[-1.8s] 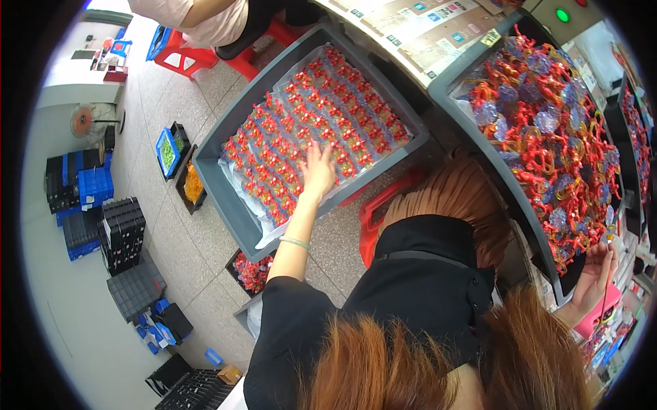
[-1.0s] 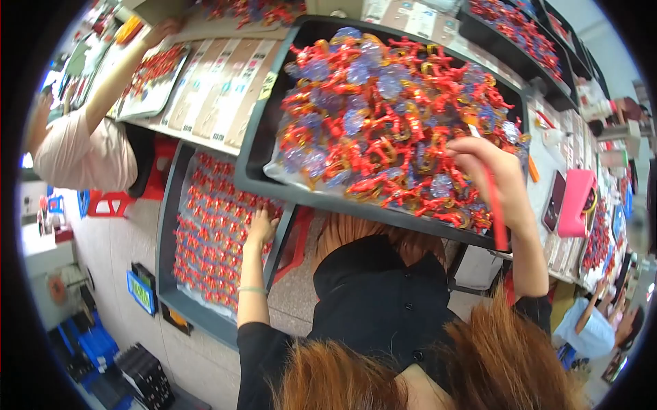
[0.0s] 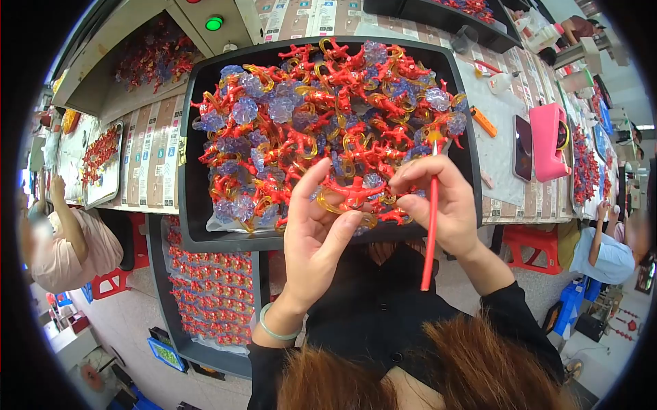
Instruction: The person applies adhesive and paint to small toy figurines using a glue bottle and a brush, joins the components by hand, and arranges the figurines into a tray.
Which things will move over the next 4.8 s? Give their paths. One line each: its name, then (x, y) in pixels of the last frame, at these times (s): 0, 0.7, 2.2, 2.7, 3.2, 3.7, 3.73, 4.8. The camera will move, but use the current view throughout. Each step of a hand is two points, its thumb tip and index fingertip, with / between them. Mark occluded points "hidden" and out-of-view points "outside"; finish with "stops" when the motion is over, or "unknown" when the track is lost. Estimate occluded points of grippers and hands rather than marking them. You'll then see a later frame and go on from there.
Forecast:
red-handled paintbrush: (433, 210) (445, 228) (483, 174) (492, 160) (547, 162) (489, 131) (499, 131) (451, 200)
red figurine with amber swirl and blue base: (354, 194) (351, 191) (359, 214) (364, 217) (364, 200) (389, 193) stops
small red and gray sanding pad: hidden hidden hidden hidden (488, 121) (474, 111) (478, 110) (405, 195)
left hand: (358, 215)/(338, 170) (356, 215)/(346, 175) (336, 228)/(348, 212) (331, 229)/(354, 214) (338, 204)/(351, 193) (369, 191)/(377, 180) stops
right hand: (401, 202)/(406, 178) (418, 203)/(400, 177) (422, 165)/(429, 169) (440, 159)/(445, 166) (532, 134)/(525, 125) (476, 121)/(481, 117) (481, 120)/(486, 117) (425, 197)/(434, 193)

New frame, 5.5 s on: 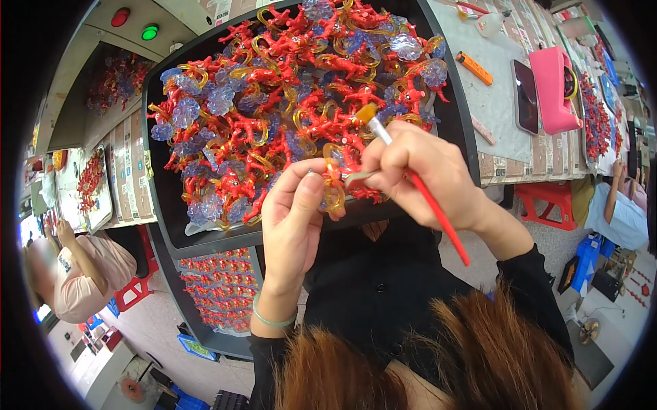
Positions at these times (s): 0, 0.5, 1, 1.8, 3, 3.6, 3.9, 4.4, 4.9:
red-handled paintbrush: (416, 181) (460, 167) (415, 162) (405, 167) (405, 182) (401, 182) (404, 172) (532, 116) outside
red figurine with amber swirl and blue base: (339, 182) (338, 183) (343, 190) (340, 189) (328, 170) (324, 169) (328, 171) (337, 172) (332, 158)
small red and gray sanding pad: (358, 178) (397, 161) (355, 181) (350, 176) (353, 161) (348, 160) (355, 141) (523, 85) (481, 57)
left hand: (307, 177)/(325, 162) (305, 188)/(320, 167) (321, 194)/(330, 173) (310, 197)/(323, 175) (322, 198)/(309, 169) (317, 193)/(311, 163) (307, 189)/(309, 163) (307, 185)/(318, 154) (314, 174)/(314, 149)
right hand: (384, 177)/(391, 170) (407, 169)/(426, 159) (366, 177)/(392, 164) (374, 164)/(385, 156) (361, 152)/(389, 147) (360, 144)/(387, 145) (369, 139)/(389, 137) (519, 86)/(521, 87) outside

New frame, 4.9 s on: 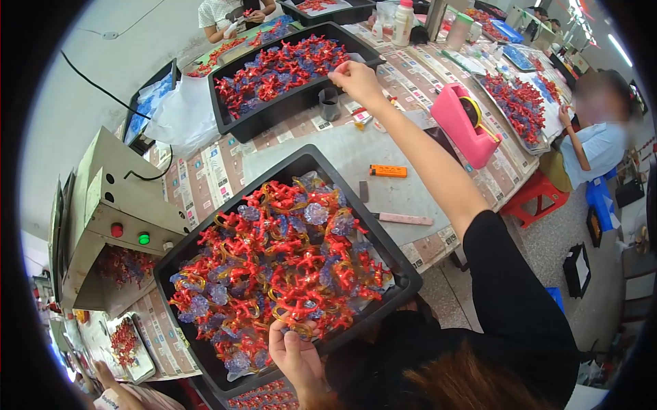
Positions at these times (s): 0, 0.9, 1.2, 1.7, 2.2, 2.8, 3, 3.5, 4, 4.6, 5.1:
red-handled paintbrush: (342, 74) (325, 145) (314, 197) (303, 260) (320, 298) (324, 289) (322, 268) (339, 308) (338, 316) (319, 316) (337, 308)
red figurine with amber swirl and blue base: (296, 318) (281, 308) (283, 315) (287, 312) (285, 312) (285, 315) (288, 320) (286, 324) (295, 319) (295, 317) (277, 323)
left hand: (288, 331)/(285, 316) (265, 326)/(272, 307) (269, 328)/(276, 310) (276, 327)/(277, 313) (294, 328)/(282, 314) (277, 330)/(280, 314) (278, 335)/(283, 320) (290, 342)/(279, 323) (298, 336)/(286, 319) (297, 333)/(286, 318) (280, 339)/(271, 320)
right hand: (333, 77)/(341, 79) (316, 89)/(326, 92) (288, 203)/(284, 203) (284, 296)/(289, 288) (287, 302)/(288, 299) (292, 298)/(298, 294) (296, 290)/(302, 287) (312, 332)/(316, 322) (306, 342)/(308, 330) (299, 338)/(301, 326) (310, 319)/(306, 307)

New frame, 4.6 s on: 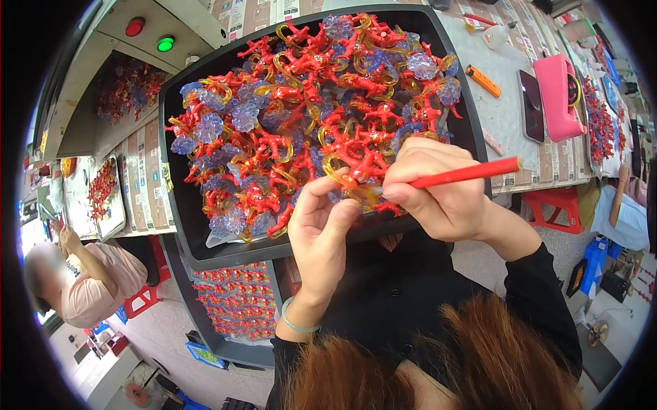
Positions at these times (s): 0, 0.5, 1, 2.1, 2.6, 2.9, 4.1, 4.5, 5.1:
red-handled paintbrush: (436, 179) (489, 174) (418, 192) (423, 179) (422, 186) (424, 192) (427, 191) (425, 193) (428, 183)
red figurine with amber swirl and blue base: (356, 176) (335, 174) (358, 202) (362, 200) (366, 207) (362, 200) (370, 199) (367, 204) (366, 203)
left hand: (351, 201)/(340, 174) (333, 200)/(323, 167) (333, 208)/(327, 176) (333, 214)/(328, 197) (349, 226)/(338, 208) (344, 214)/(326, 172) (347, 209)/(351, 196) (342, 208)/(349, 197) (331, 202)/(343, 184)
right hand: (388, 204)/(392, 186) (431, 177)/(427, 156) (391, 197)/(388, 187) (393, 209)/(381, 162) (395, 224)/(381, 177) (389, 227)/(390, 198) (394, 218)/(402, 201) (391, 220)/(402, 205) (400, 215)/(396, 181)

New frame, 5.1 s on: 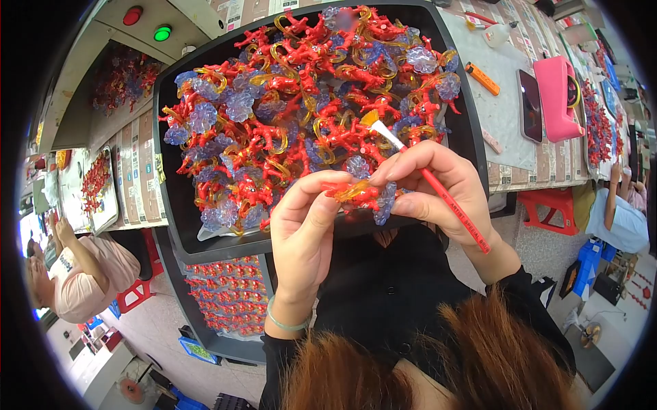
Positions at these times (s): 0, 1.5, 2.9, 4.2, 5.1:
red-handled paintbrush: (427, 176) (455, 139) (435, 165) (456, 116) (476, 130)
red figurine with amber swirl and blue base: (361, 196) (340, 235) (319, 249) (341, 257) (346, 264)
red figurine with amber swirl and blue base: hidden (428, 148) (354, 194) (360, 183) (353, 168)
left hand: (325, 194)/(338, 176) (335, 183)/(340, 176) (309, 190)/(324, 169) (363, 216)/(346, 172) (358, 215)/(351, 159)
right hand: (397, 208)/(394, 173) (440, 140)/(444, 130) (396, 176)/(386, 166) (406, 125)/(385, 117) (431, 128)/(417, 104)

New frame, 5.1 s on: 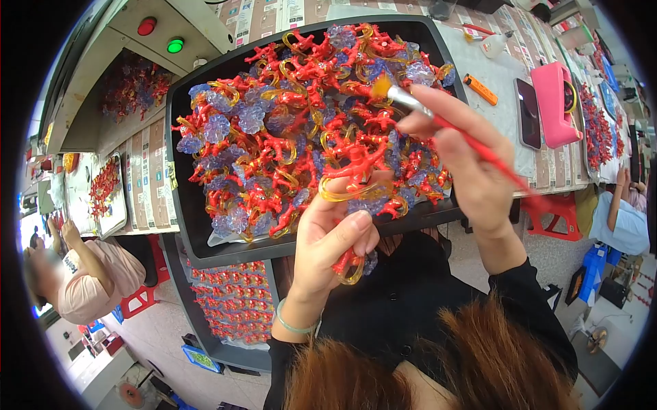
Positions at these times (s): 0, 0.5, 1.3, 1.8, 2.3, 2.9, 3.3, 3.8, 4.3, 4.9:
red-handled paintbrush: (464, 138) (461, 160) (481, 130) (398, 165) (449, 141) (410, 175) (421, 184) (426, 184) (455, 175) (452, 159)
red figurine with amber swirl and blue base: (351, 263) (364, 252) (354, 257) (289, 245) (340, 244) (354, 242) (323, 239) (352, 256) (317, 254) (342, 251)
red figurine with amber swirl and blue base: (357, 176) (357, 175) (354, 176) (272, 190) (307, 185) (314, 195) (282, 189) (317, 208) (305, 191) (306, 196)
red figurine with amber swirl and blue base: hidden hidden hidden hidden (371, 167) (355, 155) (354, 182) (364, 160) (334, 165) (344, 166)
left hand: (361, 218)/(355, 168) (375, 209)/(358, 171) (366, 212)/(358, 173) (268, 200)/(280, 178) (327, 187)/(337, 162) (337, 187)/(330, 163) (313, 180)/(315, 162) (341, 194)/(334, 162) (313, 200)/(339, 168) (340, 202)/(344, 172)
right hand: (424, 138)/(412, 118) (376, 185)/(382, 178) (405, 153)/(403, 151) (382, 165)/(391, 147) (407, 143)/(421, 137) (380, 170)/(381, 158) (379, 185)/(378, 178) (382, 181)/(389, 159) (433, 180)/(396, 146) (371, 170)/(372, 172)

